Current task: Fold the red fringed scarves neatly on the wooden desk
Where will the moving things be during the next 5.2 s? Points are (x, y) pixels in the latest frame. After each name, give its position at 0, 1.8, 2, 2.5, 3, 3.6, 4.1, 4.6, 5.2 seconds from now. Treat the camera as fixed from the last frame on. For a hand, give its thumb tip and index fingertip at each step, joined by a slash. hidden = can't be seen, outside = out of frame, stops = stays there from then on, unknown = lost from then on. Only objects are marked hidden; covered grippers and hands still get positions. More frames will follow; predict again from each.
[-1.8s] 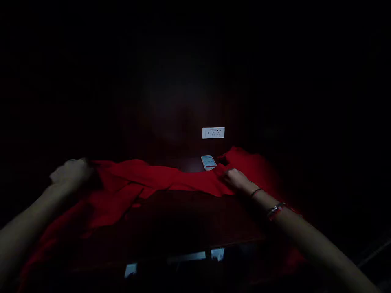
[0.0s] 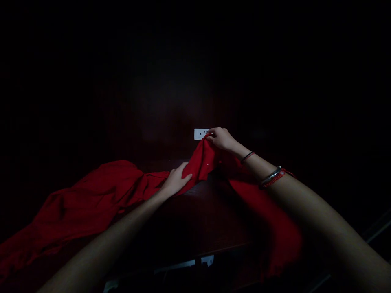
red fringed scarf: (177, 179) (174, 164) (173, 168) (180, 176) (176, 182) (175, 179) stops
left hand: (193, 175)/(192, 162) (151, 153)/(146, 153) (165, 164)/(164, 156) (188, 197)/(180, 189) unknown
right hand: (208, 136)/(207, 136) (225, 157)/(222, 158) (206, 169)/(205, 171) (205, 188)/(203, 182) (203, 189)/(203, 191) (202, 183)/(200, 178) (189, 216)/(177, 206) (186, 216)/(178, 207) (189, 195)/(185, 194)

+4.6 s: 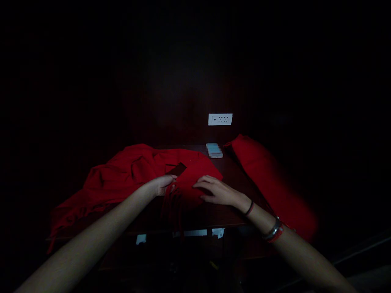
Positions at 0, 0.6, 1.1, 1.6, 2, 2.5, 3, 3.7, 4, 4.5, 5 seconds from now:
red fringed scarf: (191, 165) (189, 163) (189, 164) (189, 167) (190, 168) (194, 169) (199, 166) (199, 168) (199, 167) (198, 170) (200, 168)
left hand: (178, 180)/(181, 176) (176, 182)/(177, 177) (176, 182)/(176, 176) (171, 194)/(171, 183) (170, 194)/(172, 191) (173, 184)/(174, 178) (199, 200)/(188, 198) (184, 198)/(173, 200) (192, 188)/(189, 178) (190, 165)/(190, 164) (197, 165)/(192, 168)
right hand: (201, 196)/(194, 187) (204, 178)/(199, 177) (187, 196)/(182, 192) (194, 215)/(190, 219) (207, 219)/(194, 216) (210, 189)/(208, 183) (206, 184)/(211, 176) (208, 182)/(211, 178) (205, 199)/(204, 186) (207, 166)/(208, 163) (209, 158)/(207, 160)

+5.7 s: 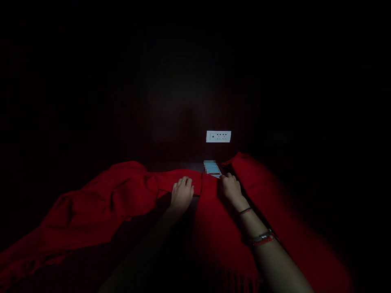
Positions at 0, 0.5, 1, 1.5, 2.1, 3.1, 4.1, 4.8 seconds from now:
red fringed scarf: (206, 194) (206, 193) (194, 186) (193, 190) (196, 198) (204, 191) (205, 184) (190, 203)
right hand: (219, 182)/(219, 178) (211, 188)/(209, 189) (198, 205)/(194, 203) (213, 236)/(209, 223) (218, 219)/(216, 222) (206, 182)/(204, 179) (208, 187)/(204, 180) (203, 201)/(201, 193)

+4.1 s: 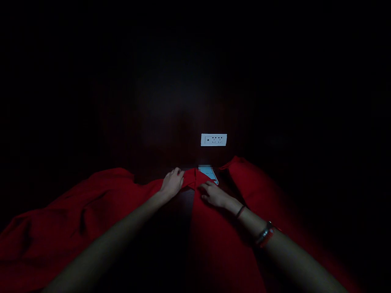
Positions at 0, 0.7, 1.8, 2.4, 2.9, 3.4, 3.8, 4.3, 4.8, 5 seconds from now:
red fringed scarf: (199, 194) (182, 217) (191, 209) (177, 209) (163, 231) (161, 225) (171, 226) (170, 228) (170, 232) (176, 229)
left hand: (182, 179)/(183, 176) (159, 217)/(158, 224) (169, 257)/(174, 230) (119, 209)/(117, 196) (167, 222)/(169, 219) unknown
right hand: (203, 196)/(199, 189) (197, 215)/(195, 205) (232, 203)/(228, 193) (202, 189)/(199, 184) (178, 197)/(178, 198) (186, 205)/(188, 187) (221, 224)/(207, 207) (227, 198)/(219, 186) (202, 191)/(192, 183) (251, 192)/(238, 183)

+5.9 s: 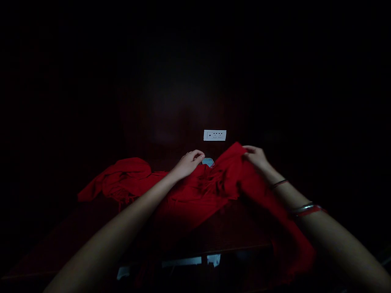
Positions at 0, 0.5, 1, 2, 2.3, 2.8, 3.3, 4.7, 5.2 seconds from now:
red fringed scarf: (186, 198) (186, 198) (195, 196) (196, 197) (199, 195) (189, 200) (189, 201) (188, 197) (192, 196)
left hand: (204, 160)/(205, 159) (152, 215)/(161, 213) (181, 196)/(182, 184) (175, 182)/(183, 179) (184, 169)/(185, 172) (168, 188)/(173, 190) (182, 176)/(191, 176) (176, 165)/(178, 168) (181, 166)/(177, 158)

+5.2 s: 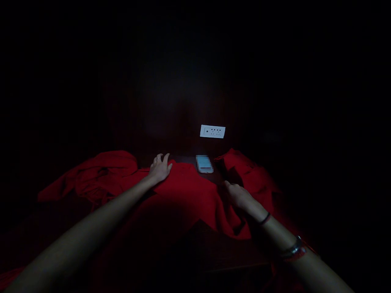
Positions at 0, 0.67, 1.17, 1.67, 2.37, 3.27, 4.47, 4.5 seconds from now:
red fringed scarf: (182, 199) (174, 205) (175, 204) (187, 192) (182, 197) (185, 203) (192, 203) (192, 204)
left hand: (172, 164)/(168, 155) (162, 212)/(156, 193) (168, 182)/(164, 173) (174, 159)/(175, 152) (175, 216)/(184, 204) (191, 225)/(197, 217) (185, 191)/(182, 179) (185, 190)/(182, 179)
right hand: (225, 190)/(222, 186) (186, 208)/(184, 190) (182, 205)/(184, 190) (187, 176)/(189, 167) (201, 215)/(197, 193) (211, 224)/(201, 215) (224, 179)/(218, 176) (225, 180)/(219, 177)

